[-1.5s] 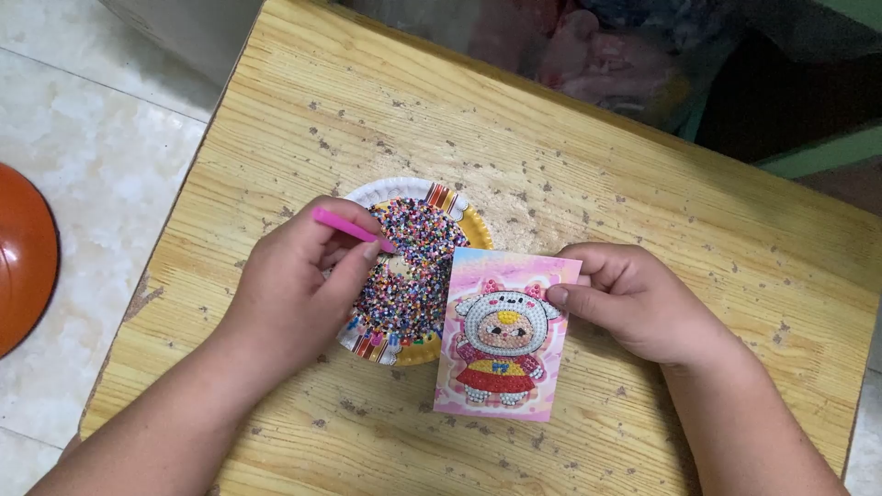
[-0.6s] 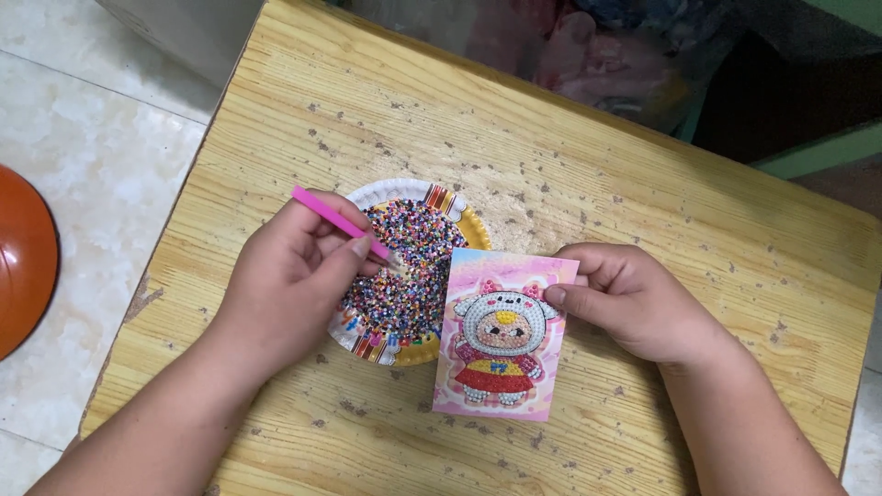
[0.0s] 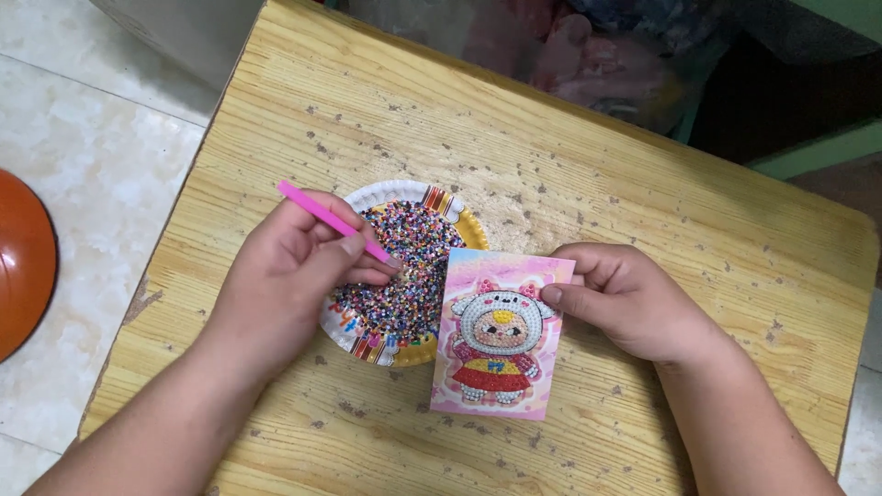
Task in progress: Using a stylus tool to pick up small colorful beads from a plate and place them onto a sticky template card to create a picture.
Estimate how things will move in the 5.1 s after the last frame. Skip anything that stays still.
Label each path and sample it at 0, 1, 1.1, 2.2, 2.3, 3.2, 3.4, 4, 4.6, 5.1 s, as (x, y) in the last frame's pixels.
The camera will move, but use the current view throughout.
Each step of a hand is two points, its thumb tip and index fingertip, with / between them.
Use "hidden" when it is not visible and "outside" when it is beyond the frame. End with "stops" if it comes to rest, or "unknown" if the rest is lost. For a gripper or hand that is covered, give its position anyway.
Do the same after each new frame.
pink stylus pen: (339, 225) (406, 310) (405, 310) (337, 235) (343, 244) (349, 252) (354, 254) (358, 257) (352, 252) (348, 241)
pink cartoon template card: (499, 333) (494, 333) (493, 333) (516, 324) stops
left hand: (362, 239)/(365, 234) (422, 315)/(437, 305) (422, 315)/(437, 305) (355, 247)/(360, 250) (363, 259)/(363, 263) (369, 267)/(367, 272) (376, 269)/(371, 280) (376, 277)/(371, 284) (370, 267)/(368, 273) (372, 257)/(373, 258)
right hand: (544, 296)/(531, 295) (534, 295)/(527, 297) (535, 295)/(528, 297) (560, 288)/(549, 286) stops

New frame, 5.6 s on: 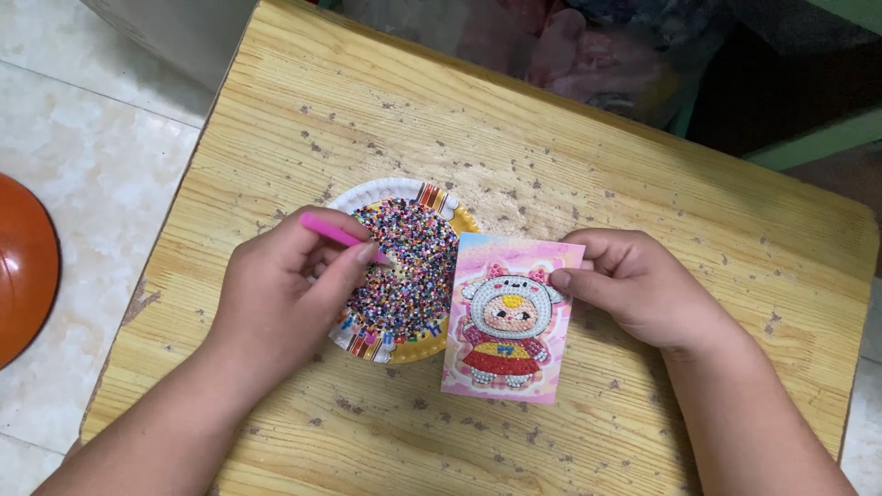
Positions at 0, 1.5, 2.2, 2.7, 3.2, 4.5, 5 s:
pink stylus pen: (346, 240) (419, 321) (442, 231) hidden hidden hidden (302, 238)
left hand: (370, 255)/(370, 248) (425, 323)/(450, 308) (437, 206)/(467, 209) unknown
right hand: (553, 279)/(546, 282) (542, 280)/(528, 277) (535, 278)/(523, 279) (539, 277)/(533, 276) (540, 276)/(532, 277) (540, 273)/(527, 269) (537, 272)/(530, 277)

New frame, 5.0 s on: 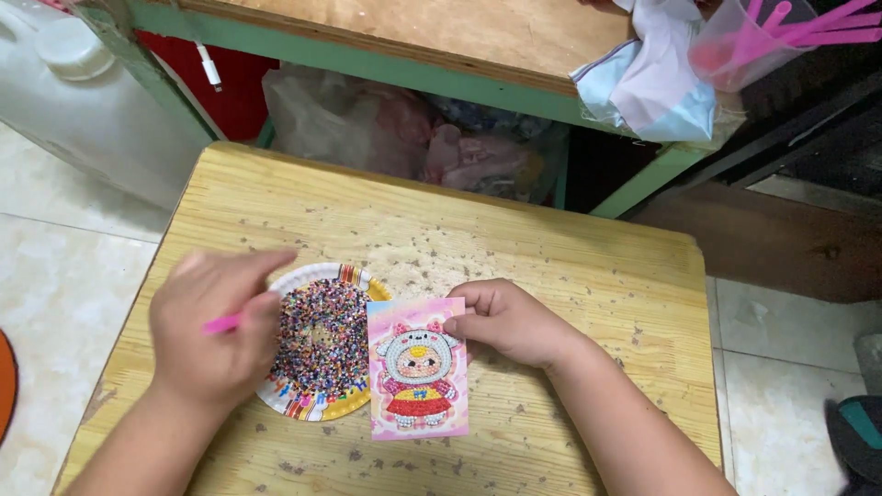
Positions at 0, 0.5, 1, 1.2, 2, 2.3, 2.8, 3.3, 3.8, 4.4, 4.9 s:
pink stylus pen: (226, 324) (237, 296) (249, 283) (259, 287) (283, 285) (272, 281) (291, 292) (290, 294) (293, 294) (287, 292) (400, 398)
left hand: (260, 297)/(292, 263) (267, 290)/(281, 273) (276, 289)/(283, 290) (286, 291)/(292, 281) (298, 290)/(303, 308) (297, 287)/(301, 282) (309, 296)/(313, 291) (307, 299)/(312, 292) (309, 299)/(316, 293) (304, 298)/(310, 291) (410, 388)/(432, 362)
right hand: (444, 326)/(439, 332) (447, 330)/(438, 331) (452, 330)/(447, 331) (456, 331)/(450, 333) (461, 332)/(456, 332) (459, 330)/(455, 332) (457, 332)/(451, 335) (457, 334)/(449, 332) (456, 335)/(448, 332) (455, 333)/(449, 334) (443, 318)/(442, 336)

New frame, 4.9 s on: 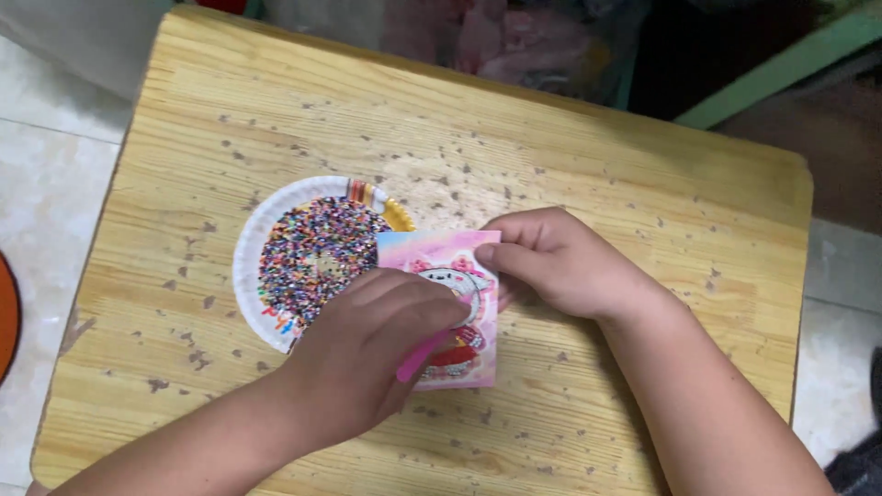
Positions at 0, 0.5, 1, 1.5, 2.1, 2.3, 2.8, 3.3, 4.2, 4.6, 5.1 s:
pink stylus pen: (423, 353) (419, 329) (420, 325) (422, 324) (240, 177) (273, 184) (291, 192) (313, 251) (416, 324) (423, 325) (291, 204)
pink cartoon template card: (438, 309) (436, 310) (435, 310) (436, 312) (442, 335) (438, 340) (439, 338) (434, 331) (433, 329) (433, 329) (436, 337)
left hand: (436, 340)/(465, 312) (444, 322)/(460, 295) (448, 319)/(456, 295) (446, 317)/(458, 293) (266, 182)/(279, 179) (296, 196)/(305, 190) (314, 206)/(315, 196) (349, 255)/(369, 253) (445, 320)/(453, 302) (445, 321)/(456, 304) (304, 214)/(333, 204)
right hand: (476, 253)/(473, 274) (470, 253)/(472, 279) (469, 255)/(472, 279) (472, 256)/(469, 278) (478, 283)/(482, 312) (477, 289)/(483, 318) (478, 286)/(474, 313) (472, 271)/(474, 307) (468, 267)/(476, 303) (469, 268)/(471, 304) (474, 275)/(485, 316)

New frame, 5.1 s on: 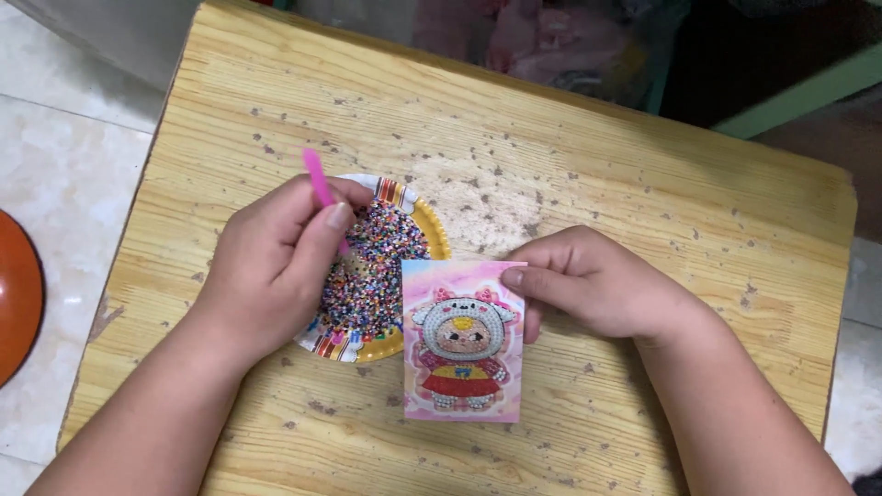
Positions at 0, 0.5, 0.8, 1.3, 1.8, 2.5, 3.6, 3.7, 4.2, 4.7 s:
pink stylus pen: (325, 200) (327, 188) (335, 199) (333, 200) (391, 326) (434, 350) (308, 192) (309, 189) (358, 241) (355, 226)
pink cartoon template card: (463, 340) (465, 343) (466, 343) (466, 341) (465, 337) (465, 337) (488, 358) (485, 360) (481, 377) (480, 369)
left hand: (338, 211)/(365, 201) (349, 200)/(339, 223) (359, 208)/(364, 205) (360, 205)/(360, 203) (421, 329)/(442, 330) (469, 347)/(485, 328) (332, 199)/(342, 213) (332, 197)/(342, 217) (374, 242)/(403, 254) (378, 236)/(382, 233)
right hand: (504, 279)/(514, 321) (505, 280)/(522, 327) (505, 279)/(522, 326) (505, 278)/(515, 320) (504, 276)/(500, 309) (501, 277)/(500, 307) (516, 291)/(506, 316) (518, 298)/(511, 322) (515, 315)/(509, 337) (516, 308)/(513, 332)

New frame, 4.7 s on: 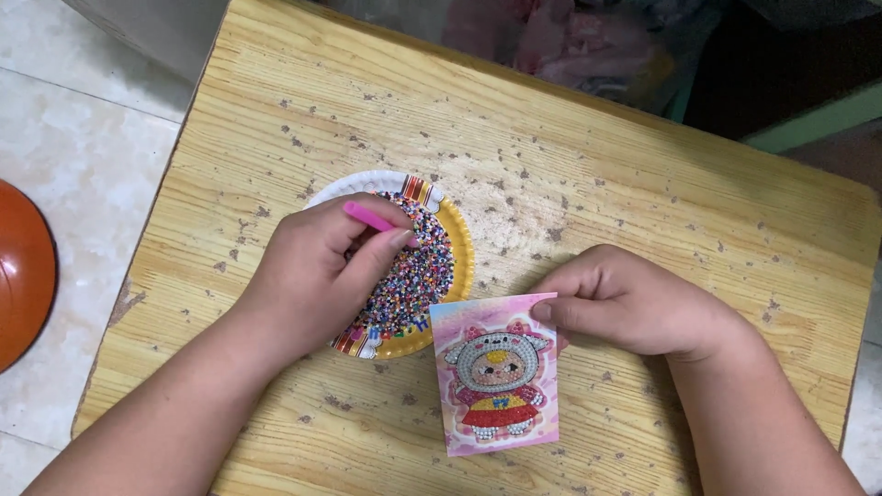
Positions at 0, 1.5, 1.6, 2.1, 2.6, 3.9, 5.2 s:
pink stylus pen: (380, 225) (380, 223) (381, 223) (370, 235) (461, 377) (474, 370) (407, 272)
left hand: (403, 236)/(406, 233) (403, 233)/(405, 232) (402, 232)/(404, 231) (400, 244)/(406, 241) (493, 374)/(516, 354) (508, 369)/(522, 352) (425, 273)/(445, 275)
right hand: (536, 314)/(530, 338) (536, 314)/(531, 339) (534, 312)/(535, 340) (531, 304)/(527, 332) (526, 296)/(532, 330) (525, 296)/(518, 327) (534, 325)/(531, 351)

